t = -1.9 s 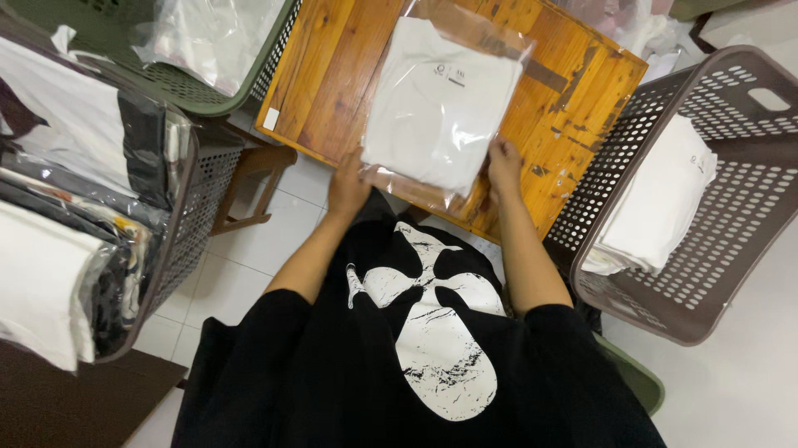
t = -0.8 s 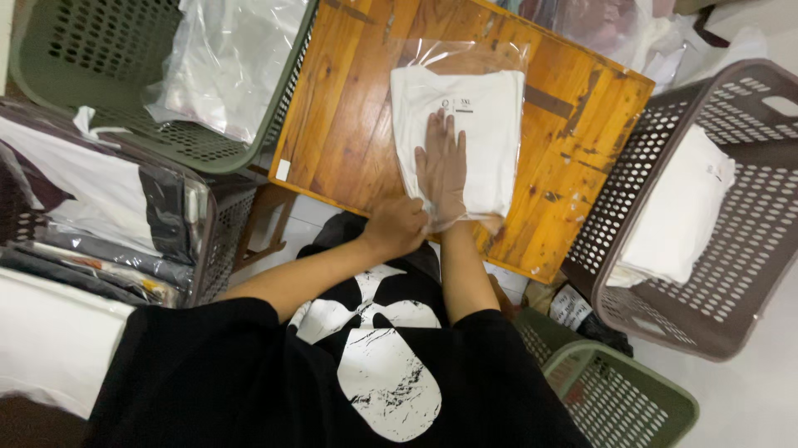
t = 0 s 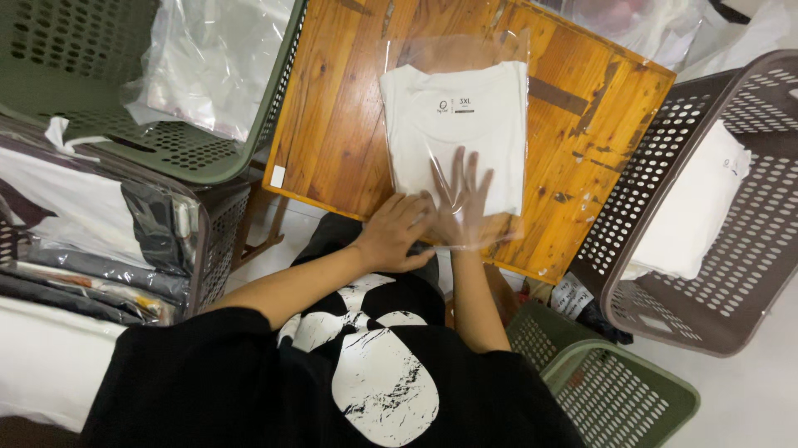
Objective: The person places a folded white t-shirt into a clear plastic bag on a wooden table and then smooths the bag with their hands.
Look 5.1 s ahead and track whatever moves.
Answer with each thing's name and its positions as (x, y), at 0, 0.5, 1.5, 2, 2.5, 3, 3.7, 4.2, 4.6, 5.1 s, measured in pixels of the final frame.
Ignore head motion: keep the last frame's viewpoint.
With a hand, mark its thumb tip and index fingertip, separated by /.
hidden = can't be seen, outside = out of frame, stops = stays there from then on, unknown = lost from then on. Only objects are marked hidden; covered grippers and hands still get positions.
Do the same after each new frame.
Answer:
folded white t-shirt: (456, 137) (464, 138) (490, 132) (479, 127) (473, 133) (475, 120) (463, 121) (468, 182) (468, 182) (456, 178)
clear plastic bag: (456, 137) (451, 134) (473, 130) (472, 129) (470, 130) (469, 117) (461, 112) (460, 122) (450, 150) (448, 159)
left hand: (433, 253)/(435, 218) (443, 247)/(464, 229) (395, 214)/(386, 218) (397, 205)/(384, 214) (407, 193)/(367, 171) (404, 191)/(369, 170) (409, 198)/(370, 171) (398, 205)/(384, 175) (384, 234)/(365, 181) (413, 199)/(415, 163)
right hand: (427, 188)/(432, 155) (426, 199)/(429, 168) (424, 184)/(444, 154) (423, 178)/(445, 145) (423, 177)/(443, 141) (425, 168)/(444, 129) (424, 181)/(437, 144) (468, 206)/(509, 183) (473, 270)/(467, 267) (443, 209)/(464, 176)

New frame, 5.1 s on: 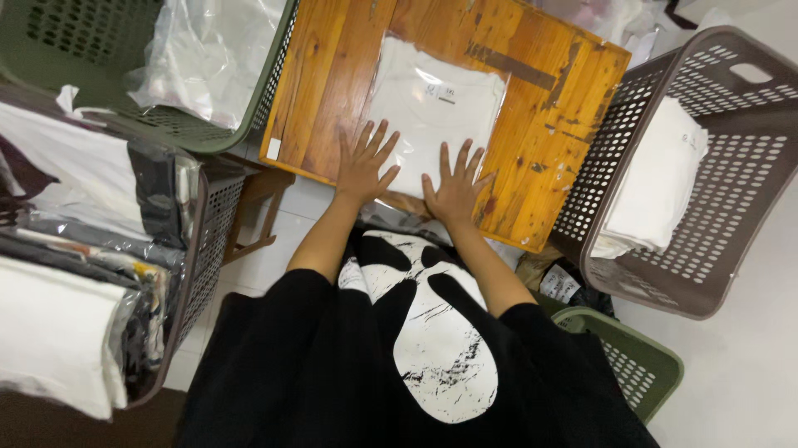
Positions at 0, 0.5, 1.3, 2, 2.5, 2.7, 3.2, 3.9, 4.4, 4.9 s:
folded white t-shirt: (433, 122) (430, 115) (435, 104) (434, 110) (432, 117) (432, 118) (432, 118) (430, 124) (450, 127) (483, 138)
clear plastic bag: (429, 134) (426, 138) (430, 132) (431, 132) (430, 131) (431, 125) (431, 125) (428, 134) (449, 152) (483, 127)
left hand: (398, 167)/(399, 134) (406, 142)/(400, 103) (426, 100)/(423, 62) (420, 93)/(410, 54) (425, 108)/(426, 65) (407, 112)/(411, 73) (396, 171)/(392, 137) (364, 172)/(359, 168) (379, 147)/(373, 148) (384, 138)/(387, 147)
right hand: (426, 175)/(443, 144) (452, 148)/(475, 123) (467, 107)/(492, 79) (458, 101)/(488, 74) (461, 107)/(489, 74) (469, 133)/(487, 101) (444, 178)/(464, 149) (473, 198)/(476, 197) (530, 174)/(545, 151) (586, 69)/(598, 46)

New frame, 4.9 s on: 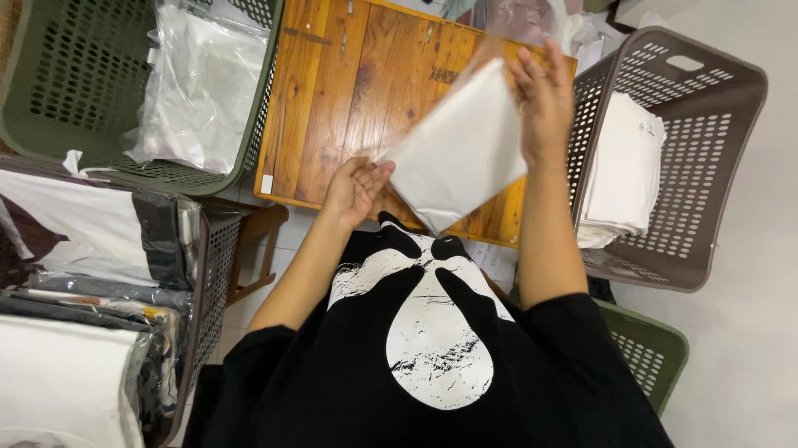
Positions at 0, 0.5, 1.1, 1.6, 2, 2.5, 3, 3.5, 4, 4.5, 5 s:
folded white t-shirt: (455, 147) (418, 144) (441, 90) (435, 102) (429, 108) (429, 108) (429, 108) (429, 105) (431, 106) (430, 135) (432, 130)
clear plastic bag: (453, 137) (404, 142) (433, 103) (431, 119) (427, 125) (427, 123) (425, 120) (426, 116) (428, 119) (431, 138) (433, 133)
left hand: (366, 159)/(370, 167) (343, 182)/(344, 190) (363, 195)/(363, 173) (371, 200)/(378, 183) (394, 197)/(395, 196) (395, 194)/(398, 185) (404, 174)/(403, 172) (407, 177)/(408, 173) (415, 173)/(417, 157) (408, 180)/(404, 137) (408, 190)/(409, 186)
right hand: (529, 74)/(536, 54) (417, 223)/(419, 218) (441, 198)/(448, 199) (456, 212)/(461, 196) (443, 219)/(444, 217) (422, 230)/(422, 227) (403, 207)/(404, 187) (401, 186)/(412, 164) (427, 170)/(430, 137) (420, 168)/(432, 143) (425, 162)/(445, 141)

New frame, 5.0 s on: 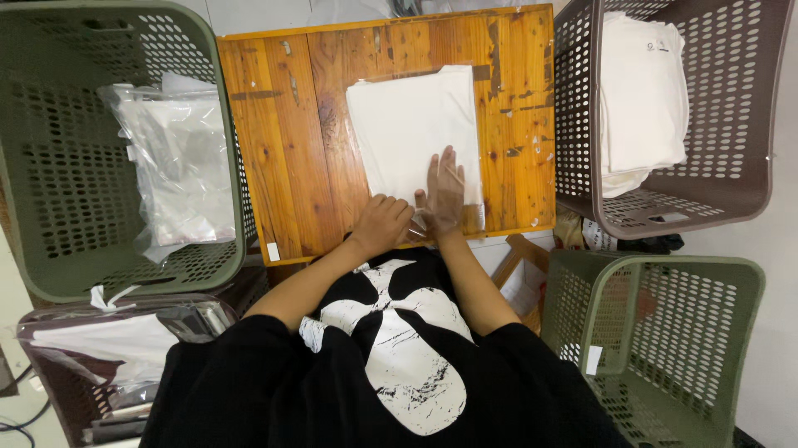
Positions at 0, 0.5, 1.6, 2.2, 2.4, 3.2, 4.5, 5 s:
folded white t-shirt: (416, 139) (419, 137) (425, 136) (427, 142) (427, 144) (432, 144) (396, 108) (396, 108)
clear plastic bag: (416, 149) (420, 145) (426, 146) (426, 150) (426, 151) (430, 153) stops
left hand: (409, 217)/(409, 212) (420, 220)/(420, 211) (453, 232)/(450, 225) (454, 244)/(453, 239) (454, 243)/(453, 239) (460, 240)/(458, 237) (389, 219)/(396, 191) (352, 233)/(362, 214)
right hand: (416, 188)/(432, 154) (417, 159)/(437, 125) (425, 171)/(435, 143) (425, 127)/(448, 93) (424, 127)/(443, 88) (427, 125)/(449, 91) (452, 206)/(464, 179) (420, 248)/(424, 221)

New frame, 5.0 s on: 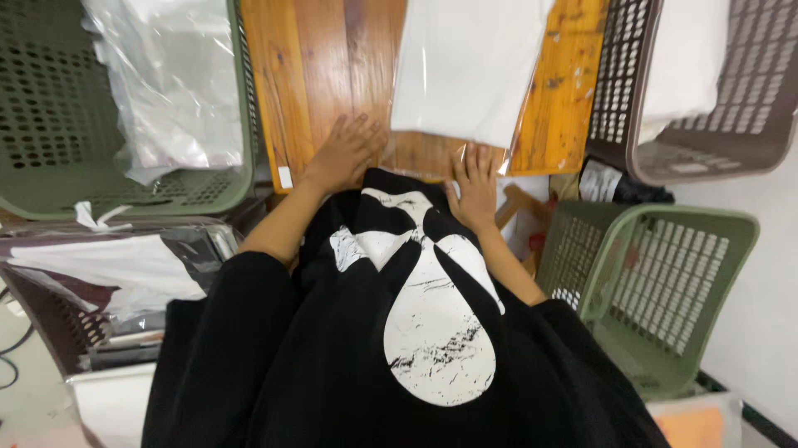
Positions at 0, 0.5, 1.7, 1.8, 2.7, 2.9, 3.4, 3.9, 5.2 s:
clear plastic bag: (463, 77) (462, 67) (452, 21) (451, 21) (453, 26) (453, 28) (454, 27) (454, 30) (447, 29)
left hand: (374, 161)/(388, 139) (388, 154)/(395, 135) (388, 143)/(394, 116) stops
right hand: (446, 182)/(455, 151) (471, 145)/(493, 121) (401, 147)/(391, 127) (403, 147)/(392, 130) (398, 134)/(396, 129) (400, 136)/(398, 132) (399, 133)/(393, 125) (399, 132)/(400, 130) (618, 188)/(619, 188)

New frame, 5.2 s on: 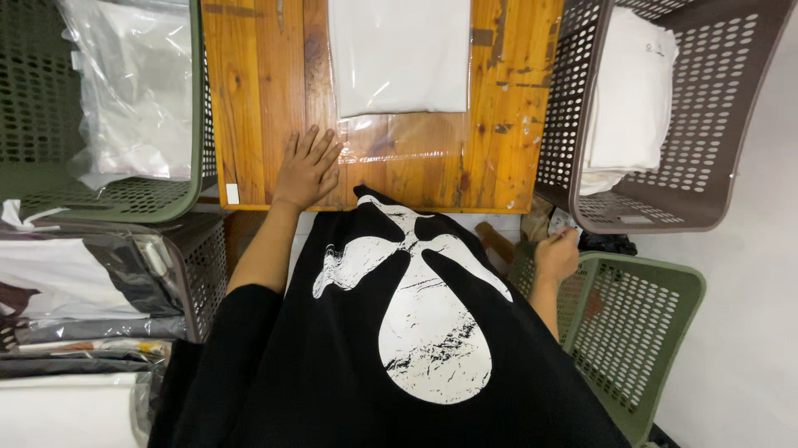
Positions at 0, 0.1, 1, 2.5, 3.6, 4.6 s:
clear plastic bag: (401, 75) (401, 71) (398, 54) (400, 91) (402, 99) (402, 86)
left hand: (337, 171)/(344, 146) (336, 170)/(343, 145) (333, 120)/(328, 122) (333, 155)/(315, 145) (337, 170)/(335, 154) (335, 147)/(332, 144)
right hand: (559, 234)/(561, 235) (571, 241)/(574, 241) (464, 127)/(465, 132) (461, 164)/(468, 151) (461, 178)/(459, 163) (467, 146)/(470, 142)

